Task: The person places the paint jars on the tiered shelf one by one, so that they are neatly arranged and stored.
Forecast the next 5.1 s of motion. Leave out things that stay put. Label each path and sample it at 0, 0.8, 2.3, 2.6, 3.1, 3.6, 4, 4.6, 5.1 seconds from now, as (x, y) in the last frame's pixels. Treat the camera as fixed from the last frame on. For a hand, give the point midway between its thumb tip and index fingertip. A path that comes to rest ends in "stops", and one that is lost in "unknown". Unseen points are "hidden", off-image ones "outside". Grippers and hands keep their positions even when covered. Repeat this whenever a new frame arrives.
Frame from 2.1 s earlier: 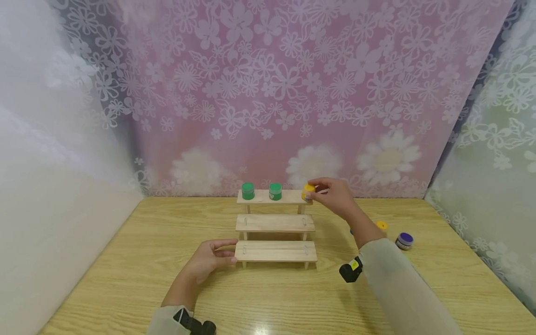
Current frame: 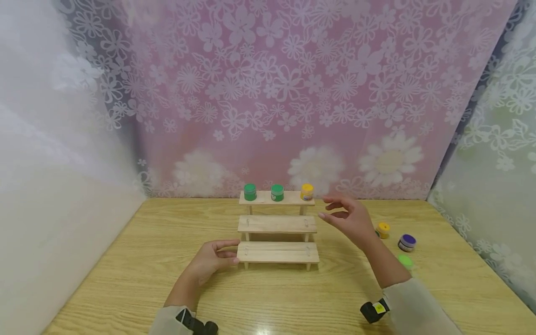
light green paint jar: (405, 262) (405, 262) (405, 262) (405, 262) (405, 262) (398, 263) (390, 263) (377, 254) (368, 247)
right hand: (327, 207) (344, 224) (402, 240) (403, 245) (408, 250) (404, 255) (394, 258) (382, 249) (375, 245)

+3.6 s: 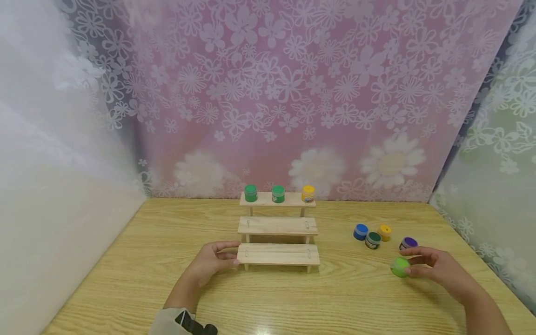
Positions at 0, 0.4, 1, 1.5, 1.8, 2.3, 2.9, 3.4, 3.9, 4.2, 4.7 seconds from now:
light green paint jar: (400, 267) (392, 266) (380, 257) (371, 250) (365, 251) (350, 251) (331, 242) (318, 235) (302, 228) (294, 225) (281, 223)
right hand: (406, 258) (396, 261) (384, 252) (376, 247) (371, 247) (356, 248) (338, 239) (324, 233) (307, 226) (299, 223) (286, 221)

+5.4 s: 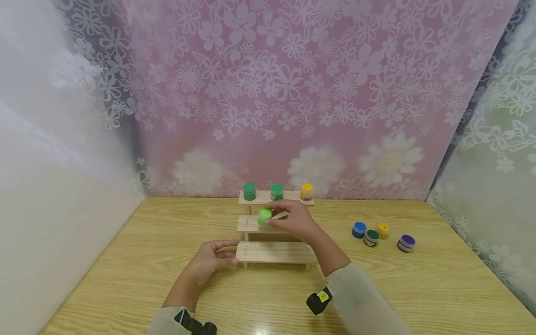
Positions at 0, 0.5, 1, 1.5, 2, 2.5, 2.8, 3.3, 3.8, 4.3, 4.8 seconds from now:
light green paint jar: (265, 218) (259, 218) (255, 219) stops
right hand: (270, 214) (263, 214) (260, 215) (256, 216) (259, 216) (269, 217) (274, 218) (287, 221) (300, 223) (312, 225) (326, 226)

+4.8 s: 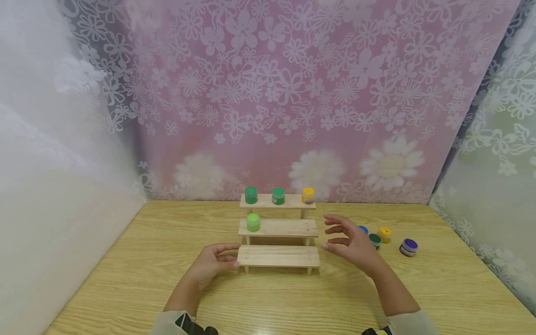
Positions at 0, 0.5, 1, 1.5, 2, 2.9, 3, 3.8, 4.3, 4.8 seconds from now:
dark green paint jar: (374, 241) (374, 241) (374, 241) (374, 241) (374, 241) (368, 247) (367, 249) (357, 250) (352, 247) (345, 245)
right hand: (328, 230) (343, 232) (361, 233) (378, 233) (382, 237) (373, 244) (370, 246) (361, 245) (356, 243) (348, 242)

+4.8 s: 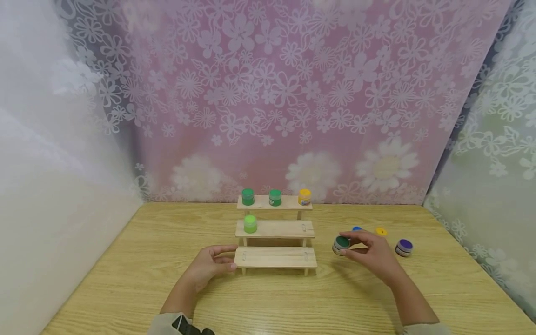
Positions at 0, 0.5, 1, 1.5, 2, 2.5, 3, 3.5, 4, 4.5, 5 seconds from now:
dark green paint jar: (341, 246) (328, 246) (318, 241) (307, 231) (294, 223) (284, 221) (277, 222) stops
right hand: (344, 242) (331, 243) (322, 238) (311, 228) (299, 220) (288, 218) (282, 220) (282, 220) (290, 219) (297, 222) (314, 223)

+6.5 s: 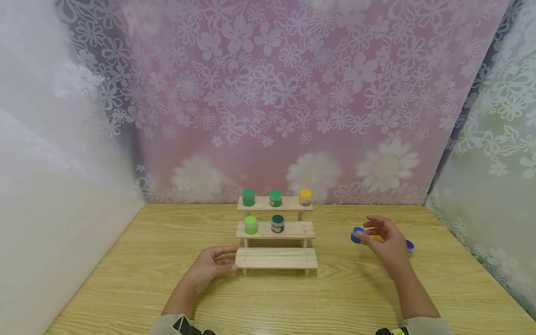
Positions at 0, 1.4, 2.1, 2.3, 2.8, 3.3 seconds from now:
right hand: (366, 225) (405, 229) (409, 238) (409, 240) (405, 247) (400, 243)

